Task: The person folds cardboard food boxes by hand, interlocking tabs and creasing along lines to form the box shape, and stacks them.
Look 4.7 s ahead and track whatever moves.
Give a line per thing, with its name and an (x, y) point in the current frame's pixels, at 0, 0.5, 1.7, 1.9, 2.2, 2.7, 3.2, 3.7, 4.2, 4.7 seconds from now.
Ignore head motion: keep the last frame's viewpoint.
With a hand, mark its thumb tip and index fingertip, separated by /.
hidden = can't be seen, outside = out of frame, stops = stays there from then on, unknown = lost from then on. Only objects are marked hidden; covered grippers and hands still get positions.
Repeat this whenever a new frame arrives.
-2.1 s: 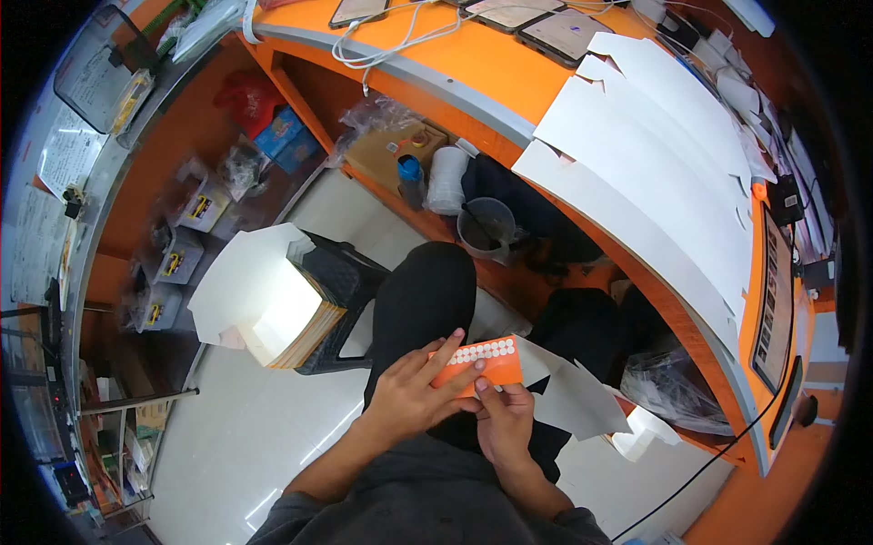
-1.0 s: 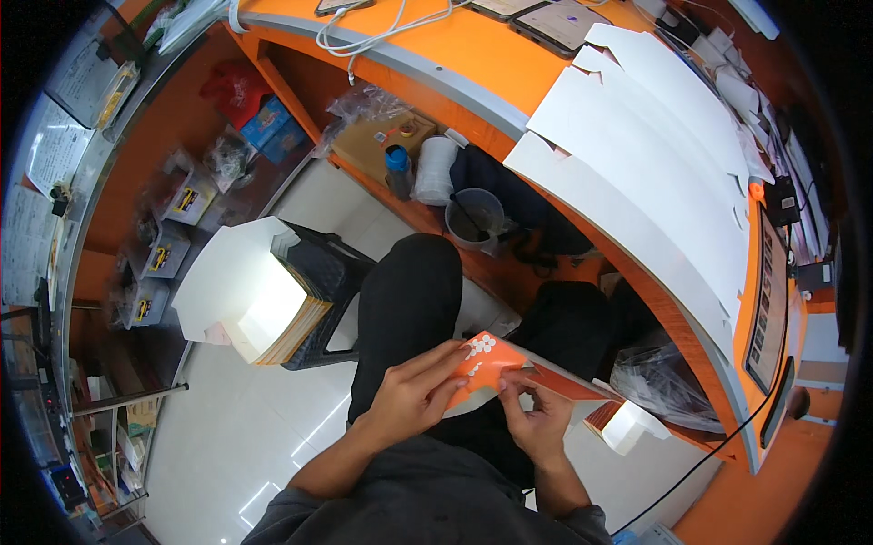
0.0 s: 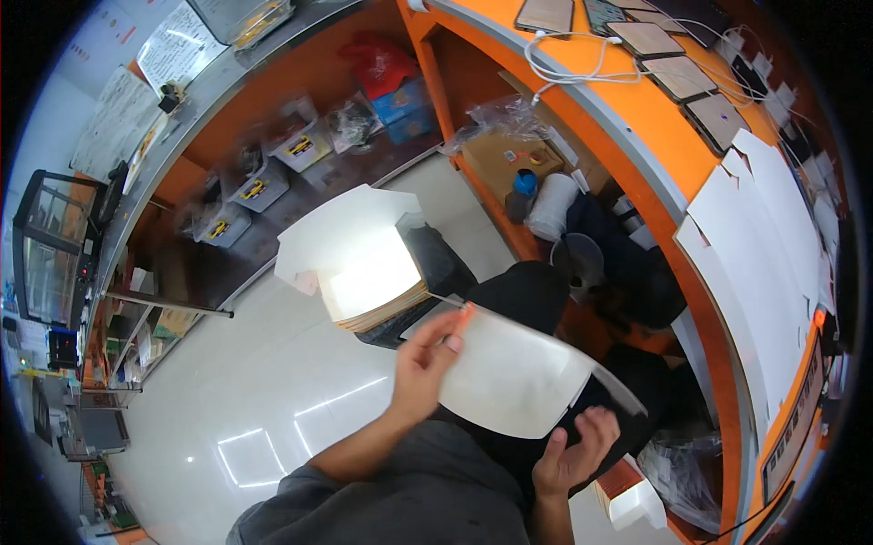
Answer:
orange, green and white cardboard food box: (511, 375) (374, 260) (348, 258) (347, 252) (349, 244) (344, 250) (345, 259) (332, 261) (339, 304) (342, 273)
stack of nested folded food boxes: (382, 302) (382, 302) (382, 302) (386, 293) (391, 287) (391, 286) (394, 288) (383, 308) (374, 339) (379, 336)
left hand: (458, 342)/(459, 317) (313, 276)/(331, 271) (325, 283)/(310, 264) (407, 294)/(406, 256) (400, 287)/(408, 267) (394, 296)/(407, 279) (393, 310)/(406, 280) (380, 275)/(392, 268) (377, 296)/(388, 290) (374, 284)/(374, 268)
right hand: (555, 437)/(581, 406) (440, 295)/(448, 253) (415, 272)/(407, 254) (424, 271)/(413, 254) (419, 270)/(413, 249) (412, 272)/(418, 253) (413, 276)/(415, 260) (407, 272)/(412, 260) (405, 283)/(411, 287) (405, 280)/(418, 287)

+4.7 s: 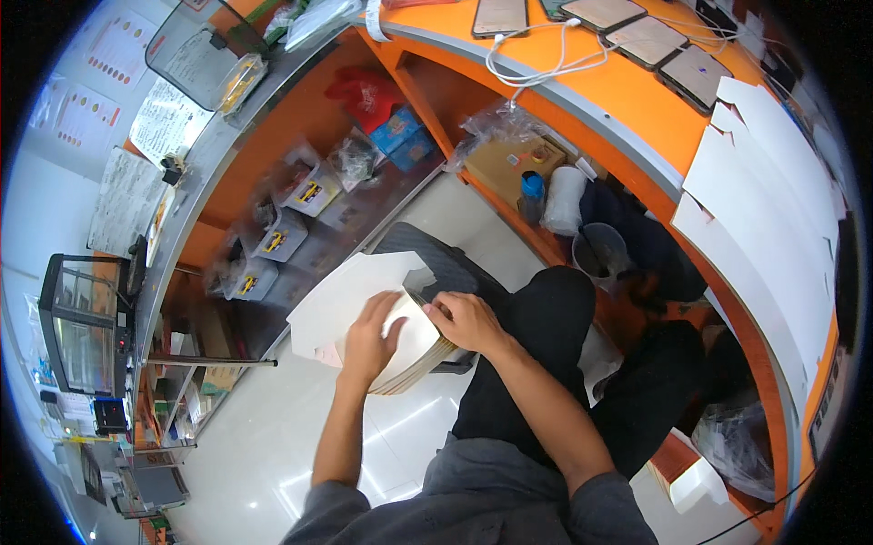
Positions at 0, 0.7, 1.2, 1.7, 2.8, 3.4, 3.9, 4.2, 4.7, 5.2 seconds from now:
orange, green and white cardboard food box: (366, 313) (372, 321) (375, 292) (380, 281) (394, 290) stops
orange, green and white cardboard food box: (761, 208) (761, 208) (761, 208) (759, 216) (764, 203) (775, 199) (608, 182) (493, 341) (515, 336) (534, 320)
stack of nested folded food boxes: (413, 365) (404, 359) (409, 325) (413, 317) (430, 332) stops
left hand: (398, 318)/(395, 303) (339, 356)/(327, 339) (343, 330)/(331, 317) (347, 315)/(336, 306) (532, 420)/(539, 410) (534, 400)/(541, 391) (415, 347)/(423, 327) (412, 376)/(397, 338) (464, 386)/(448, 353) (519, 396)/(493, 352)
right hand: (427, 309)/(442, 313) (421, 307)/(427, 309) (723, 364)/(760, 339) (777, 339)/(780, 322) (798, 328)/(786, 315) (820, 310)/(822, 303) (644, 482)/(657, 461) (494, 466)/(493, 446) (550, 409)/(578, 375) (543, 393)/(557, 371)

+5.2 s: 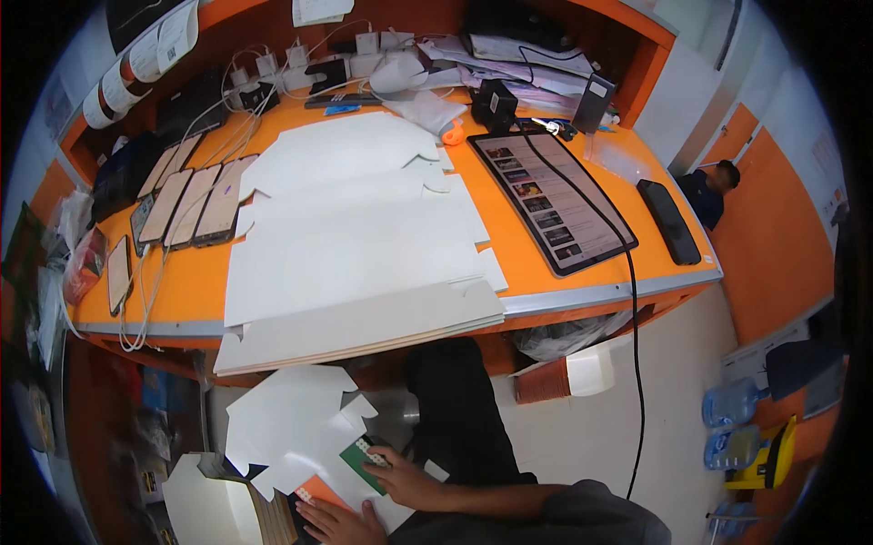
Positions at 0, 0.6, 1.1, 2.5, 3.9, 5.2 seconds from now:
left hand: (364, 502)/(310, 497) (380, 484)/(345, 463) (381, 484)/(356, 462) (376, 477)/(355, 462) stops
right hand: (376, 484)/(365, 464) (548, 306)/(543, 267) (542, 152)/(560, 148) (566, 139)/(556, 140) (557, 161)/(540, 152) (561, 154)/(539, 144)

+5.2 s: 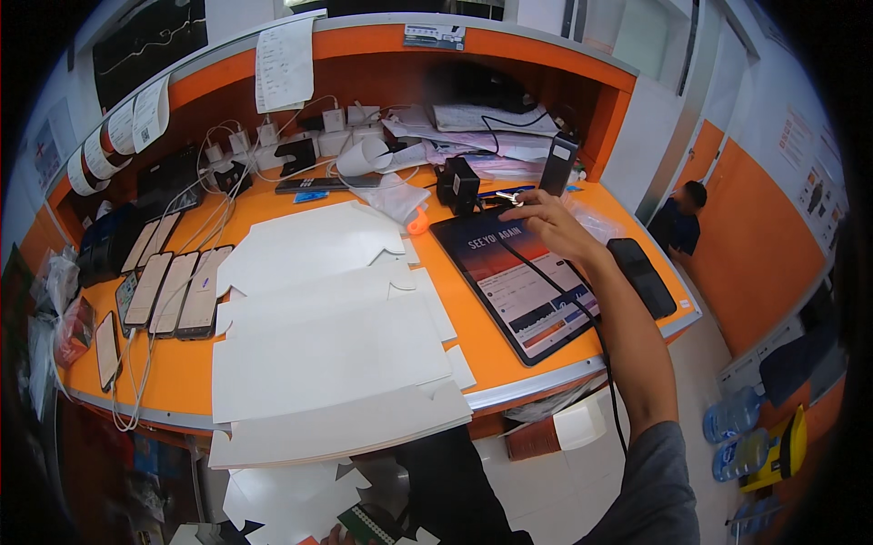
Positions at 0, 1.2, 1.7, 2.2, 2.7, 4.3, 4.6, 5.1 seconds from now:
orange, green and white cardboard food box: (308, 508) (310, 509) (308, 509) (314, 519) (308, 525) outside outside outside
left hand: outside/(349, 532) (373, 544)/(348, 530) outside/(347, 533) (358, 541)/(348, 540) (364, 543)/(352, 535) outside outside outside

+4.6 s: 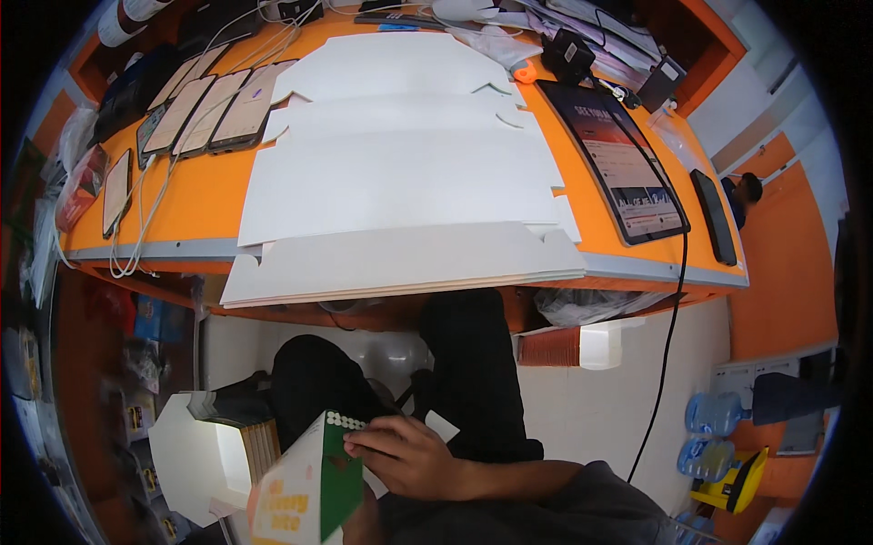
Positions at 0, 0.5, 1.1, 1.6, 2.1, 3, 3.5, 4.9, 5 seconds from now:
orange, green and white cardboard food box: (311, 484) (294, 468) (286, 451) (283, 458) (296, 465) (419, 339) (394, 412) (425, 426) (423, 425)
left hand: (348, 451)/(343, 437) (313, 459)/(301, 439) (298, 483)/(266, 441) (315, 481)/(280, 445) (343, 469)/(327, 438) (346, 453)/(279, 452) (347, 457)/(331, 433) (409, 456)/(370, 418) (402, 454)/(370, 416)
right hand: (373, 464)/(352, 444) (401, 496)/(396, 489) (405, 472)/(391, 478) (389, 465)/(370, 477) (380, 460)/(363, 464) (491, 361)/(475, 350) (405, 449)/(396, 437) (415, 443)/(407, 421) (419, 442)/(413, 417)

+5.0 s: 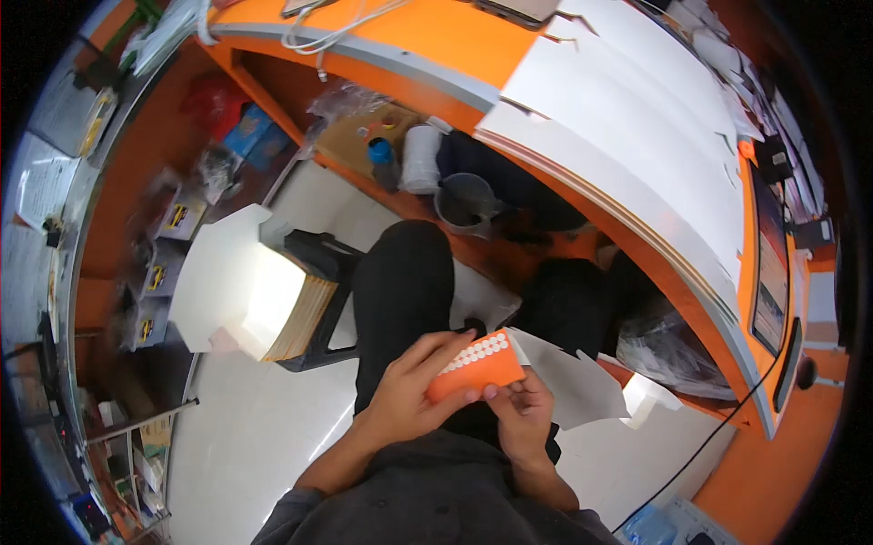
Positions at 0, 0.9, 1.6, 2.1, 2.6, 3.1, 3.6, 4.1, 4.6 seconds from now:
orange, green and white cardboard food box: (511, 375) (517, 371) (489, 369) (347, 348) (224, 280) (229, 280) (223, 287) (220, 289) (234, 290)
stack of nested folded food boxes: (300, 319) (300, 319) (300, 319) (300, 319) (300, 319) (300, 319) (306, 293) (313, 310) (314, 307)
left hand: (477, 391)/(475, 338) (469, 381)/(470, 338) (470, 387)/(450, 329) (263, 345)/(282, 321) (217, 332)/(225, 330) (225, 330)/(226, 326) (301, 295)/(278, 260) (287, 296)/(288, 278) (304, 311)/(308, 287)
right hand: (492, 388)/(501, 361) (515, 383)/(512, 362) (481, 389)/(475, 373) (431, 365)/(449, 309) (258, 252)/(264, 236) (267, 248)/(269, 238) (301, 260)/(277, 250) (303, 272)/(291, 248) (303, 275)/(297, 250)

